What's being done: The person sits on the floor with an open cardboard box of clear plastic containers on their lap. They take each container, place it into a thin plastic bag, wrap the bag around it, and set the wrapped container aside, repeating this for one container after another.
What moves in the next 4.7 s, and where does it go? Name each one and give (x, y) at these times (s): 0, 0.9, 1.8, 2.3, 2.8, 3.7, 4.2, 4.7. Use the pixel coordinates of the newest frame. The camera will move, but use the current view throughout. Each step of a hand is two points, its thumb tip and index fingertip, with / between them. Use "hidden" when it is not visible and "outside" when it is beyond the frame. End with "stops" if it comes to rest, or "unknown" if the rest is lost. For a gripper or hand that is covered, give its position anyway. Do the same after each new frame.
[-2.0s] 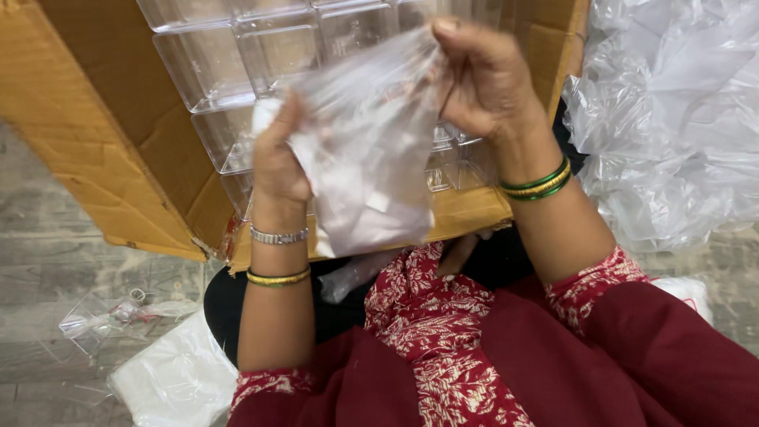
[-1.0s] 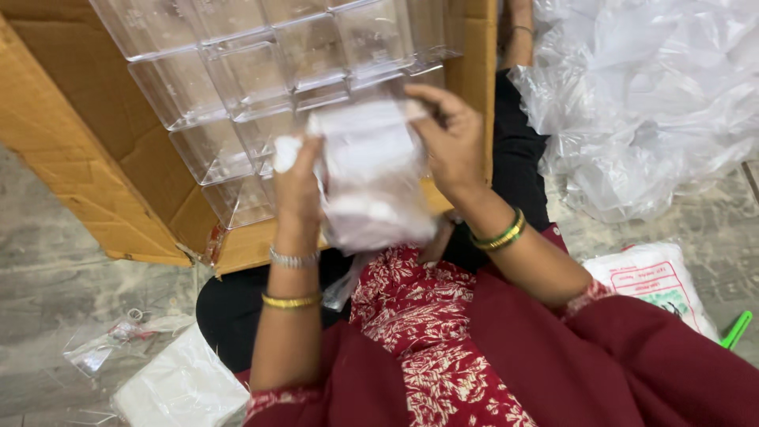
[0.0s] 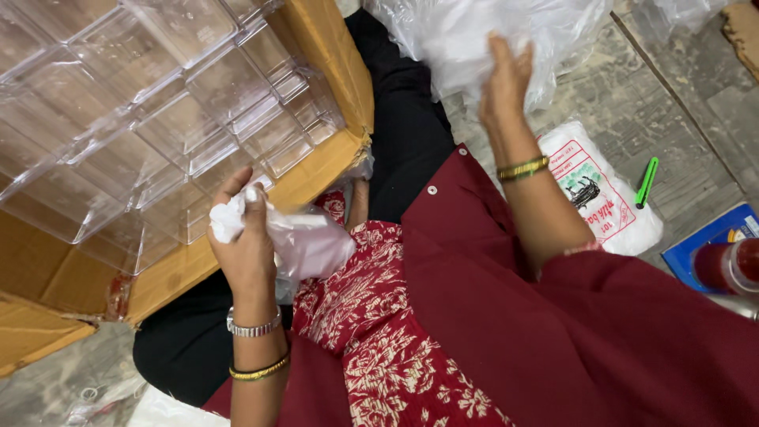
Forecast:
bunch of thin plastic bags: (296, 237) (278, 236) (296, 246) (248, 176) (228, 157) (305, 229) (328, 255) (342, 249)
thin clear plastic bag: hidden hidden (276, 201) (215, 84) (146, 28) (239, 124) (352, 148) (356, 162)
clear plastic container: hidden hidden hidden hidden (165, 8) (295, 146) (369, 196) (371, 169)
left hand: (259, 189)/(247, 170) (239, 193)/(221, 186) (204, 189)/(222, 190) (142, 70)/(139, 74) (144, 69)/(143, 72) (243, 162)/(256, 161) (278, 174)/(288, 182) (302, 180)/(305, 192)
right hand: (495, 36)/(524, 34) (271, 186)/(264, 177) (275, 131)/(281, 154) outside outside (323, 114)/(310, 86) (354, 174)/(323, 183) (377, 148)/(341, 153)

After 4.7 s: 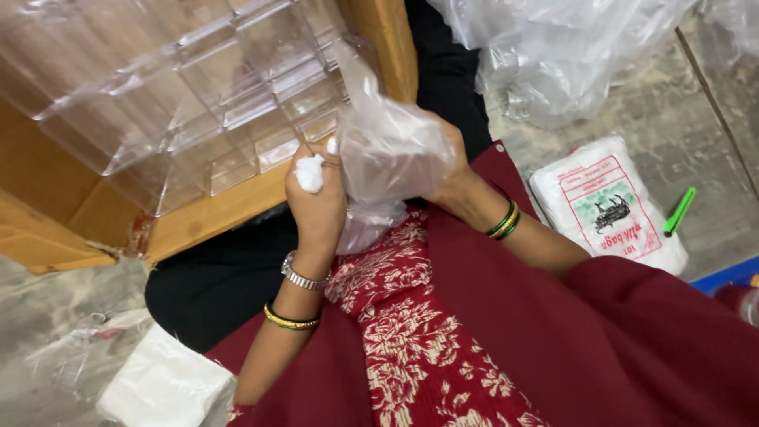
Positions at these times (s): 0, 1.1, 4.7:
bunch of thin plastic bags: (362, 225) (338, 218) (173, 214)
left hand: (335, 151)/(335, 163) (309, 158)/(303, 163) (156, 176)/(136, 179)
right hand: (414, 132)/(376, 130) outside unknown

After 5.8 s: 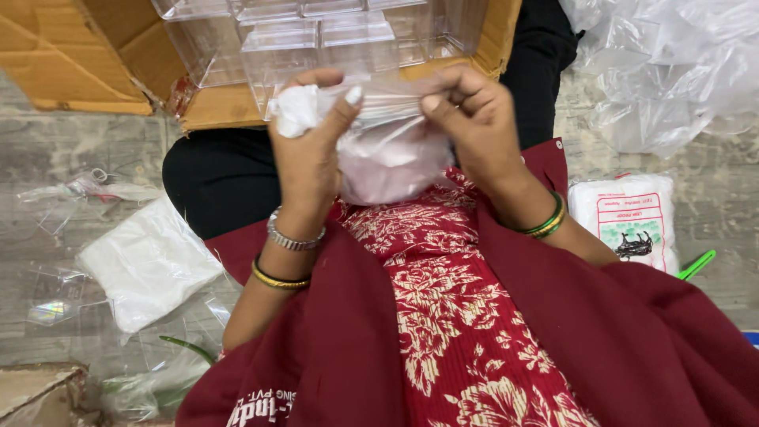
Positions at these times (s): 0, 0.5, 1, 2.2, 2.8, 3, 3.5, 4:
bunch of thin plastic bags: (368, 160) (361, 162) (351, 154) (361, 169) (332, 140) (252, 151) (269, 174) (303, 149)
thin clear plastic bag: (391, 125) (374, 125) (367, 89) (416, 154) (599, 81) (669, 88) (628, 78) hidden
clear plastic container: hidden hidden hidden (434, 131) (604, 81) (681, 92) (628, 78) hidden
left hand: (361, 100)/(343, 79) (322, 97)/(323, 100) (301, 75)/(304, 79) (362, 87)/(365, 91) (333, 95)/(309, 77) (233, 95)/(232, 88) (270, 134)/(253, 111) (307, 101)/(293, 82)
right hand: (423, 102)/(420, 93) (416, 100)/(410, 118) (446, 20)/(438, 17) (425, 101)/(392, 99) (618, 74)/(631, 66) (659, 65)/(679, 77) (582, 86)/(603, 78) (321, 125)/(322, 99)

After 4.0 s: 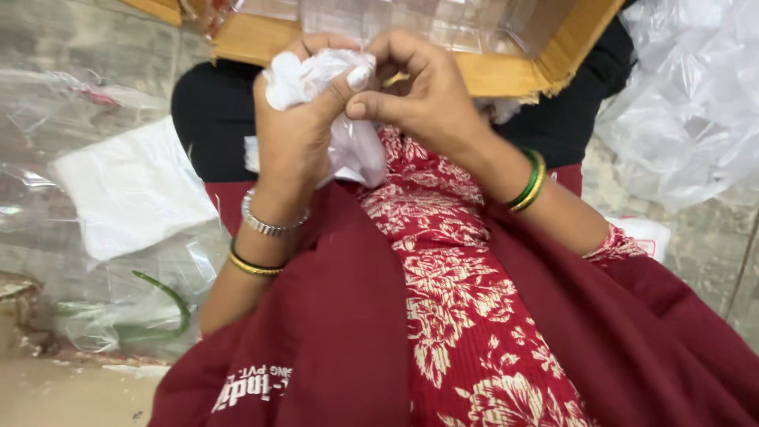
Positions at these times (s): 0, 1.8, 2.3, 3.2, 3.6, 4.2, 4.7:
bunch of thin plastic bags: (338, 119) (358, 133) (387, 157) (388, 103) (410, 124) (389, 131) (376, 117)
thin clear plastic bag: hidden (426, 96) (483, 183) (669, 92) (658, 114) stops
clear plastic container: hidden (439, 76) (509, 174) (665, 98) (658, 114) stops
thin clear plastic bag: hidden hidden hidden hidden hidden (411, 94) (455, 89)
left hand: (356, 70)/(346, 44) (380, 39)/(365, 41) (432, 88)/(424, 79) (403, 41)/(385, 27) (432, 69)/(415, 61) (376, 40)/(369, 36) (370, 12)/(375, 40)
right hand: (361, 98)/(369, 71) (436, 53)/(432, 52) (501, 151)/(490, 141) (634, 108)/(688, 115) (446, 103)/(452, 74) (457, 68)/(447, 79) (556, 13)/(525, 31)

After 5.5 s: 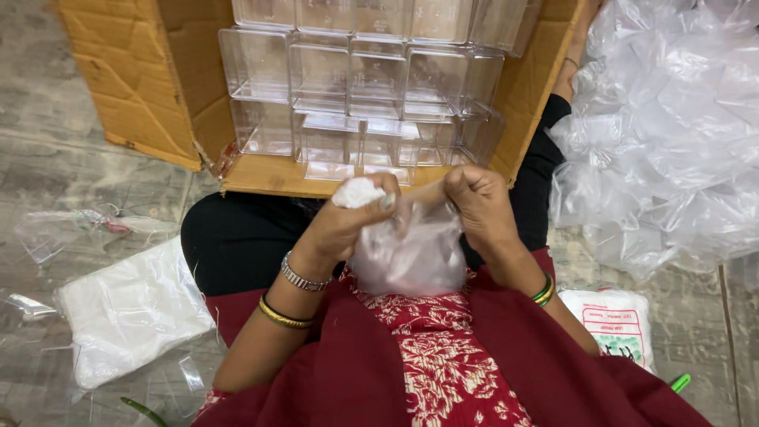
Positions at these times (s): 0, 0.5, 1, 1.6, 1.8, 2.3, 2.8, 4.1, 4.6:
bunch of thin plastic bags: (391, 249) (368, 226) (376, 231) (279, 271) (321, 241) (361, 275) (300, 208) (342, 245) (344, 227)
thin clear plastic bag: (415, 237) (398, 158) (408, 109) (358, 315) (345, 321) (442, 315) (660, 207) hidden hidden
clear plastic container: hidden (411, 136) (421, 148) (439, 278) (423, 277) (489, 292) hidden hidden hidden
thin clear plastic bag: hidden hidden hidden hidden hidden hidden hidden (385, 181) (356, 170)
left hand: (396, 208)/(394, 213) (360, 137)/(356, 128) (378, 144)/(382, 139) (414, 200)/(407, 200) (404, 191)/(400, 202) (431, 212)/(421, 213) (275, 178)/(253, 159) (322, 175)/(335, 176) (319, 119)/(317, 122)
right hand: (455, 171)/(444, 190) (433, 134)/(436, 111) (458, 152)/(452, 126) (455, 261)/(421, 234) (463, 279)/(423, 240) (480, 267)/(459, 239) (642, 174)/(668, 175) (451, 133)/(457, 132) (393, 119)/(386, 120)

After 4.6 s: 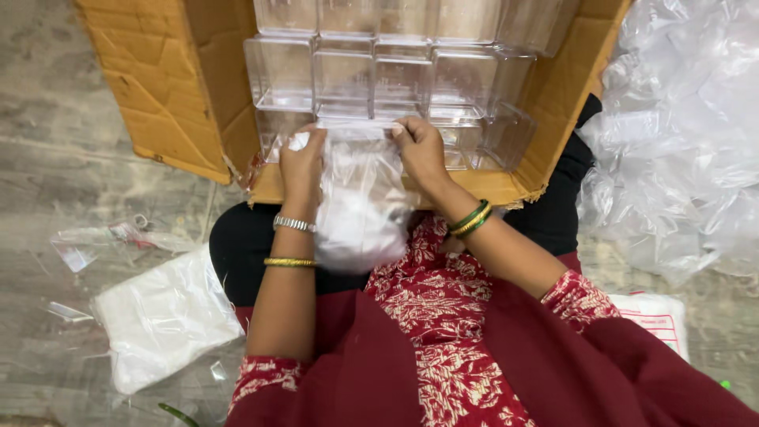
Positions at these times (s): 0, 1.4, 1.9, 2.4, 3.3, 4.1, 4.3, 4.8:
bunch of thin plastic bags: (350, 231) (355, 236) (328, 241) (337, 248) (380, 255) (398, 259) (397, 262) (397, 265)
thin clear plastic bag: (359, 178) (611, 203) (620, 199) hidden hidden hidden hidden hidden
clear plastic container: (353, 133) (619, 205) (620, 199) hidden hidden hidden hidden hidden
clear plastic container: hidden outside outside outside (391, 185) (429, 179) (399, 190) (411, 204)
left hand: (323, 130)/(322, 132) (346, 164)/(337, 164) (292, 168)/(282, 169) (304, 180)/(296, 181) (372, 193)/(373, 152) (361, 192)/(371, 161) (365, 196)/(378, 167) (395, 212)/(393, 168)
right hand: (394, 126)/(388, 128) (621, 193)/(636, 189) (654, 99)/(676, 96) outside (421, 201)/(413, 155) (463, 191)/(453, 180) (430, 228)/(438, 214) (434, 219)/(445, 141)

